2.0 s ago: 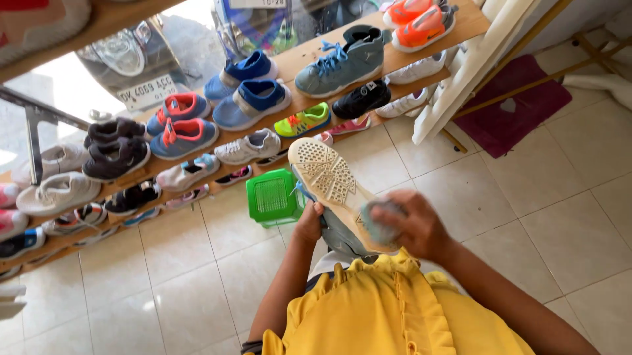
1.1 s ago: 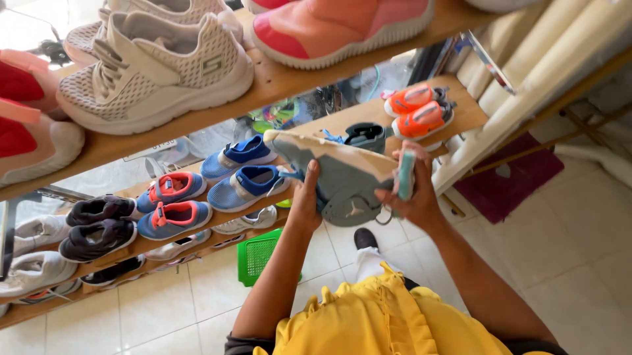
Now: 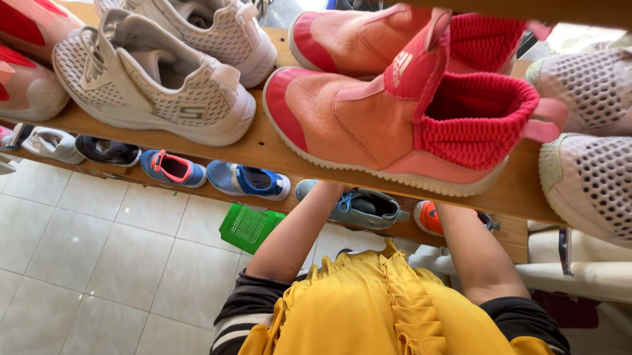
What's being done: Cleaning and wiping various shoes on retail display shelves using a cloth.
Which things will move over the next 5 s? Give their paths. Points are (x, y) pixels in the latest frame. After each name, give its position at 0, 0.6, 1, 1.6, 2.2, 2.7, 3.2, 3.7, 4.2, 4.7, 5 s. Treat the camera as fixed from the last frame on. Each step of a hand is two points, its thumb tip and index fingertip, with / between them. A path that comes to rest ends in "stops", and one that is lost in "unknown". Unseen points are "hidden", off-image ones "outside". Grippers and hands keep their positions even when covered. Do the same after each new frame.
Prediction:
grey-blue high-top sneaker: (354, 207) (351, 213) (356, 202) (339, 206) stops
teal and grey cleaning sponge: hidden hidden hidden (309, 226) (207, 132) (206, 261) (192, 344) outside outside outside outside
white mesh strap sneaker: (153, 89) (153, 89) (153, 89) (153, 89) (145, 87) (133, 168) (196, 273) (250, 333) outside outside outside
left hand: (343, 157)/(348, 157) (360, 231)/(333, 193) (363, 220)/(340, 181) (335, 242)/(315, 210) (246, 277)/(237, 248) (184, 284)/(186, 246) (179, 289)/(209, 266) (231, 347)/(249, 332) outside outside/(260, 351) outside/(260, 349)
right hand: (408, 153)/(407, 148) (400, 144)/(402, 132) (391, 151)/(394, 137) (314, 233)/(299, 194) (227, 153)/(191, 85) (181, 237)/(197, 238) (151, 348)/(196, 306) outside/(186, 353) outside outside outside

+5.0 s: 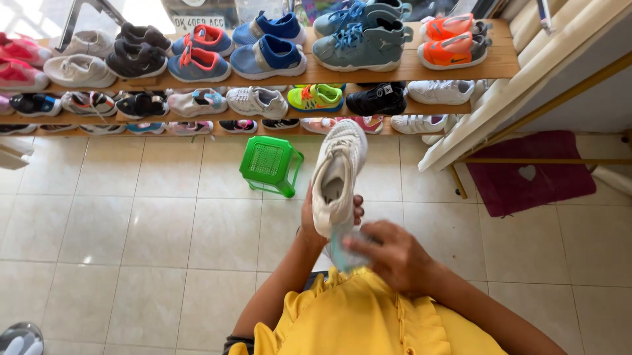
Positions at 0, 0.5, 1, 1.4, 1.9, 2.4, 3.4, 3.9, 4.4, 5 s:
teal and grey cleaning sponge: (348, 250) (341, 202) (270, 189) (308, 157) (244, 147) (222, 155) (226, 156) outside outside outside
white mesh strap sneaker: (338, 177) (318, 172) (278, 149) (277, 161) (247, 137) (245, 157) (241, 131) (230, 14) outside outside
left hand: (315, 181)/(337, 166) (298, 173)/(329, 164) (266, 168)/(276, 162) (245, 160)/(273, 154) (218, 138)/(245, 122) (221, 148)/(251, 142) (220, 131)/(245, 118) (205, 8)/outside outside outside
right hand: (372, 229)/(365, 205) (340, 229)/(325, 210) (292, 199)/(277, 173) (300, 160)/(302, 152) (234, 165)/(264, 122) (248, 149)/(226, 121) (255, 140)/(233, 120) outside outside outside

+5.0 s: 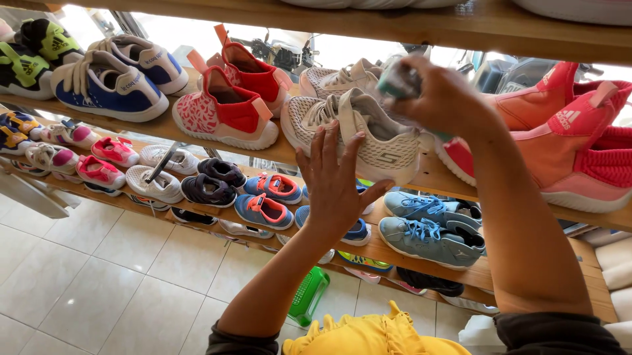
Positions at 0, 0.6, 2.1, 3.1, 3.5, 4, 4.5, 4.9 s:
teal and grey cleaning sponge: (400, 84) (400, 74) (265, 298) (280, 321) (236, 327) (248, 328) (315, 345) outside
white mesh strap sneaker: (354, 136) (346, 128) hidden hidden hidden hidden hidden (320, 122)
white mesh strap sneaker: (346, 82) (350, 66) (257, 318) (211, 280) (207, 278) (223, 284) (292, 295) (389, 330)
left hand: (392, 183)/(359, 135) (397, 170)/(361, 128) (255, 334)/(270, 285) (199, 289)/(225, 284) (193, 288)/(217, 281) (208, 293)/(230, 287) (274, 296)/(299, 300) (357, 311)/(393, 320)
right hand: (387, 111)/(394, 68) (410, 98)/(404, 62) (253, 317)/(267, 278) (273, 316)/(265, 313) (236, 314)/(234, 299) (247, 316)/(243, 305) (315, 336)/(312, 321) outside/(431, 346)

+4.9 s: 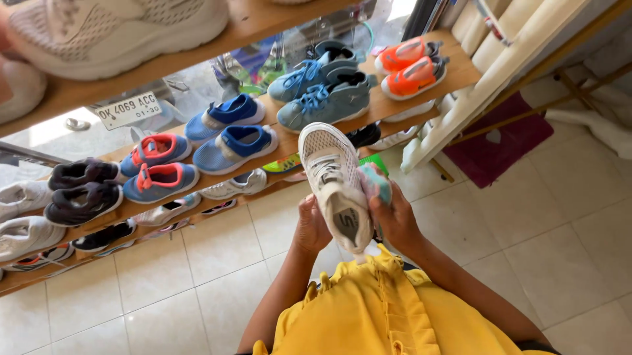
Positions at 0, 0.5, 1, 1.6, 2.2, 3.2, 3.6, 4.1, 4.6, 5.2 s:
teal and grey cleaning sponge: (376, 187) (439, 141) (445, 105) (422, 188) (334, 62) outside outside outside outside outside
white mesh strap sneaker: (114, 35) (114, 35) (114, 35) (114, 35) (114, 35) (164, 11) (157, 8) outside (151, 9) outside
white mesh strap sneaker: (336, 187) (414, 159) (428, 149) (382, 147) (199, 16) outside outside outside outside outside
left hand: (305, 196)/(338, 182) (379, 164)/(401, 157) (385, 151)/(412, 144) (348, 150)/(359, 135) (222, 70)/(201, 51) (240, 57)/(207, 20) (239, 61)/(206, 31) (244, 74)/(208, 40) (237, 78)/(203, 52) (225, 81)/(179, 52)
right hand: (374, 197)/(371, 174) (438, 148)/(442, 116) (450, 120)/(439, 110) (425, 192)/(422, 171) (327, 122)/(342, 10) outside outside outside outside outside

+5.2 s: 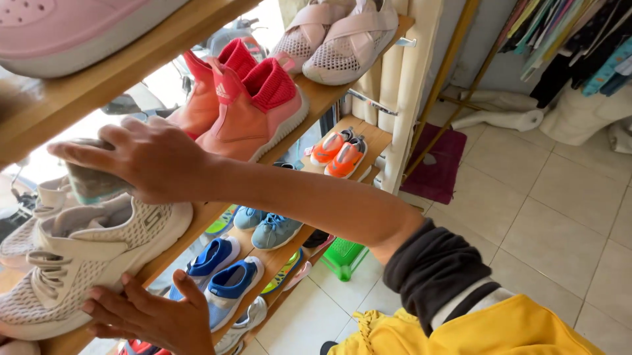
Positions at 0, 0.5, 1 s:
teal and grey cleaning sponge: (96, 173) outside outside
left hand: (180, 272)/(125, 275) outside outside
right hand: (118, 179)/(59, 154) outside outside

